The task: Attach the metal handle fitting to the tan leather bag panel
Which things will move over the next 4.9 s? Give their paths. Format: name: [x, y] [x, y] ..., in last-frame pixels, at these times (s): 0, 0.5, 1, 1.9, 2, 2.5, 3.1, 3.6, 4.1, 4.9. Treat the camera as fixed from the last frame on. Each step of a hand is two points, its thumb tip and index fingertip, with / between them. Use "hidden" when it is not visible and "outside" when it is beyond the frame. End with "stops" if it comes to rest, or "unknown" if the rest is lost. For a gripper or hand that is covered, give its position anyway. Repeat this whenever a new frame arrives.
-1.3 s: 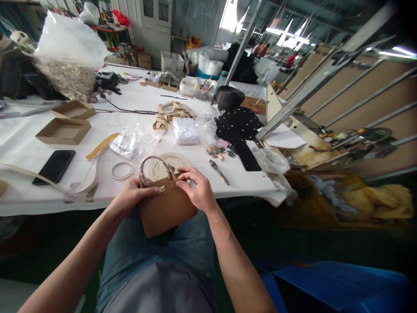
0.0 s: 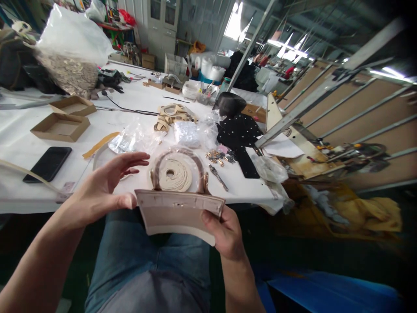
tan leather bag panel with handle: [180, 211] [170, 225] [172, 227] [174, 221] [171, 224] [168, 225] [175, 195] [169, 179] stops
left hand: [141, 198]/[146, 160] [155, 207]/[161, 201] [165, 209]/[166, 199] [166, 196]/[169, 190] [165, 197]/[169, 191] [166, 202]/[166, 199] [168, 170]/[163, 181] [168, 154]/[161, 162] [168, 162]/[162, 157] [170, 166]/[169, 164]
right hand: [201, 212]/[192, 196] [196, 213]/[188, 196] [201, 203]/[195, 203] [202, 206]/[190, 192] [206, 197]/[188, 193] [180, 207]/[178, 196] [179, 176]/[184, 167] [179, 163]/[183, 160] stops

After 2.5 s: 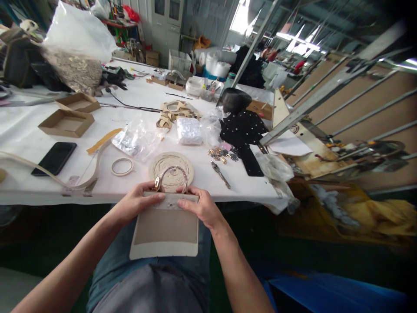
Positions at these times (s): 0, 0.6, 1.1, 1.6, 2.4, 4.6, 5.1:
tan leather bag panel with handle: [167, 219] [175, 190] [169, 175] [169, 176] [171, 178] [181, 175] [173, 178]
left hand: [165, 196]/[165, 194] [168, 165]/[163, 176] [169, 150]/[162, 158] [168, 158]/[163, 153] [171, 162]/[170, 160] unknown
right hand: [179, 201]/[178, 191] [179, 171]/[184, 163] [180, 159]/[184, 156] [179, 161]/[183, 158] [179, 161]/[185, 157] [187, 163]/[193, 159] [229, 158]/[230, 154]

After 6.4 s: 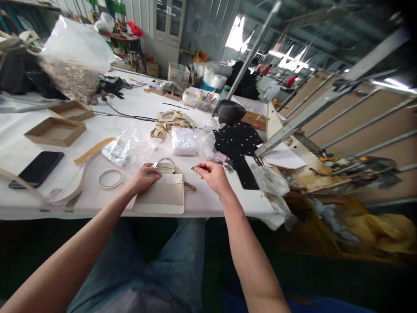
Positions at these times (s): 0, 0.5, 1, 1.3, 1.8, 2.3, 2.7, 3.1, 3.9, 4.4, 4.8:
tan leather bag panel with handle: [162, 190] [159, 194] [157, 194] [157, 194] [155, 195] [154, 196] [154, 196] [157, 194] stops
dark metal pliers: [214, 187] [214, 187] [214, 187] [214, 187] [214, 187] [214, 187] [214, 187] [214, 187] [222, 182] [222, 187] [205, 177]
small metal backing plate: [193, 168] [163, 178] stops
right hand: [195, 168]/[195, 168] [164, 177]/[160, 178] [162, 177]/[158, 178] [162, 178]/[158, 179] [165, 181]/[156, 181] [166, 183]/[156, 183] [167, 183]/[158, 184] [173, 177]/[166, 174] [227, 173]/[224, 173] [223, 171]/[222, 184] [200, 158]/[200, 177]

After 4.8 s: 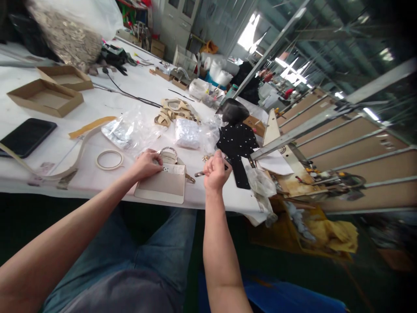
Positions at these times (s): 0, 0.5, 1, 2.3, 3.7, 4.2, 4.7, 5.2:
tan leather bag panel with handle: [162, 181] [158, 182] [154, 179] [155, 183] stops
dark metal pliers: [210, 171] [169, 160] [156, 154] [160, 156] [163, 160] [157, 161] [158, 152] [157, 158]
right hand: [218, 151]/[213, 170] [174, 141]/[173, 160] [160, 139]/[163, 157] [164, 138]/[168, 156] [169, 139]/[171, 158] [163, 143]/[165, 162] [160, 129]/[167, 144] [171, 137]/[174, 157]

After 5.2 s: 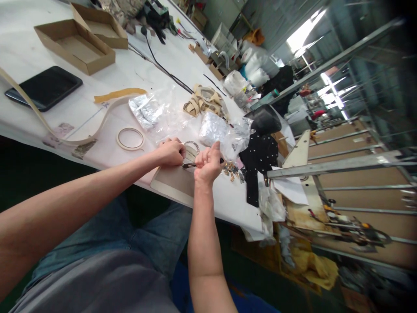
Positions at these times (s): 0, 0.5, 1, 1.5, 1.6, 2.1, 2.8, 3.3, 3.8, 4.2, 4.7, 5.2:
tan leather bag panel with handle: [176, 179] [174, 179] [177, 182] [175, 181] [173, 181] [177, 182] [181, 182] [190, 184] [193, 188] [193, 188] [187, 186] [183, 185]
dark metal pliers: [201, 163] [197, 159] [196, 157] [196, 158] [194, 160] [210, 171] [224, 185] [232, 192] [233, 195] [232, 193] [233, 189] [223, 182]
small metal backing plate: hidden hidden hidden hidden hidden [186, 167] [186, 167] [193, 171] [195, 173] [195, 173] [191, 171] [191, 173]
left hand: [179, 162]/[183, 159] [179, 162]/[183, 159] [177, 164]/[184, 160] [178, 163]/[184, 159] [179, 162]/[183, 159] [178, 164]/[184, 160] [192, 162]/[189, 154] [209, 164]/[192, 159] [213, 174]/[203, 168] [211, 177]/[201, 173] [197, 175]/[195, 172] [194, 177]/[194, 173]
right hand: [222, 141]/[211, 163] [205, 137]/[198, 158] [214, 123]/[211, 143] [206, 131]/[202, 154] [202, 135]/[195, 157] [233, 149]/[219, 169] [245, 169]/[227, 186] [249, 174]/[231, 191] [254, 179]/[235, 194] [251, 176]/[233, 192] [257, 173]/[236, 188] [245, 166]/[227, 182]

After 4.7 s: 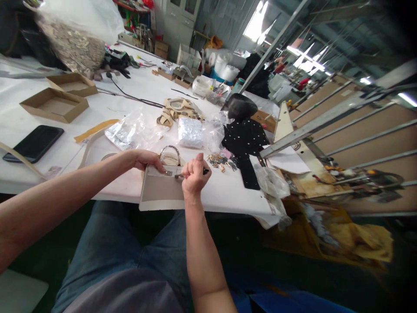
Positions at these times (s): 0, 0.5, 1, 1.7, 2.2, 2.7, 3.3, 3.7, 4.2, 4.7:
dark metal pliers: [191, 174] [181, 171] [176, 166] [180, 167] [178, 169] [172, 161] [179, 172] [173, 168] [180, 160] [173, 164]
right hand: [202, 153]/[196, 173] [191, 151]/[187, 170] [182, 148]/[181, 166] [187, 149]/[185, 166] [185, 150]/[184, 168] [168, 134]/[176, 150] [188, 154]/[186, 172] [179, 149]/[181, 167] [183, 132]/[187, 152] [175, 137]/[181, 156]

